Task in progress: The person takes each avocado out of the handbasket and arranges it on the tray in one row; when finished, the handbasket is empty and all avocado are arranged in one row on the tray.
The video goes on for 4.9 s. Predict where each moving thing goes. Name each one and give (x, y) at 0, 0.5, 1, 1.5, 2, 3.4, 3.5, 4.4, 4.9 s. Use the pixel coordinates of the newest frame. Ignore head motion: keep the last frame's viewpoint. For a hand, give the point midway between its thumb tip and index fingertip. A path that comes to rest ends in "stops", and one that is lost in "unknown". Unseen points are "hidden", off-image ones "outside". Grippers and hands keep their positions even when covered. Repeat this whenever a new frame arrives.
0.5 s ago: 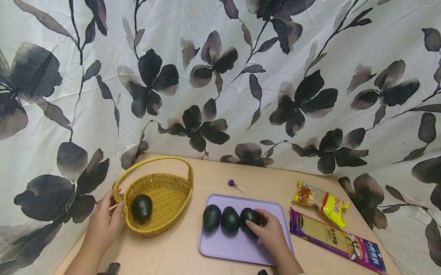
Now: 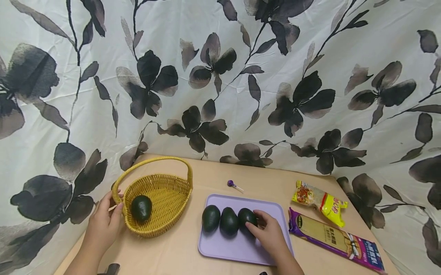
right hand: (248, 218) (252, 217) (250, 214) (239, 210) (210, 204) (155, 201) (153, 201) (137, 205) (135, 209)

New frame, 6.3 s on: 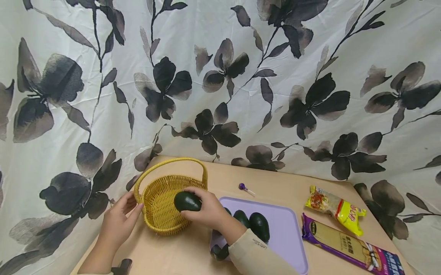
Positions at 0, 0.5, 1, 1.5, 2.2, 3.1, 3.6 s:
dark green avocado: (188, 202) (234, 200) (268, 211) (290, 225) (290, 229) (282, 230) (282, 231)
left hand: (137, 199) (139, 199) (141, 198) (144, 198) stops
right hand: (179, 203) (227, 199) (262, 208) (284, 221) (284, 226) (276, 227) (276, 228)

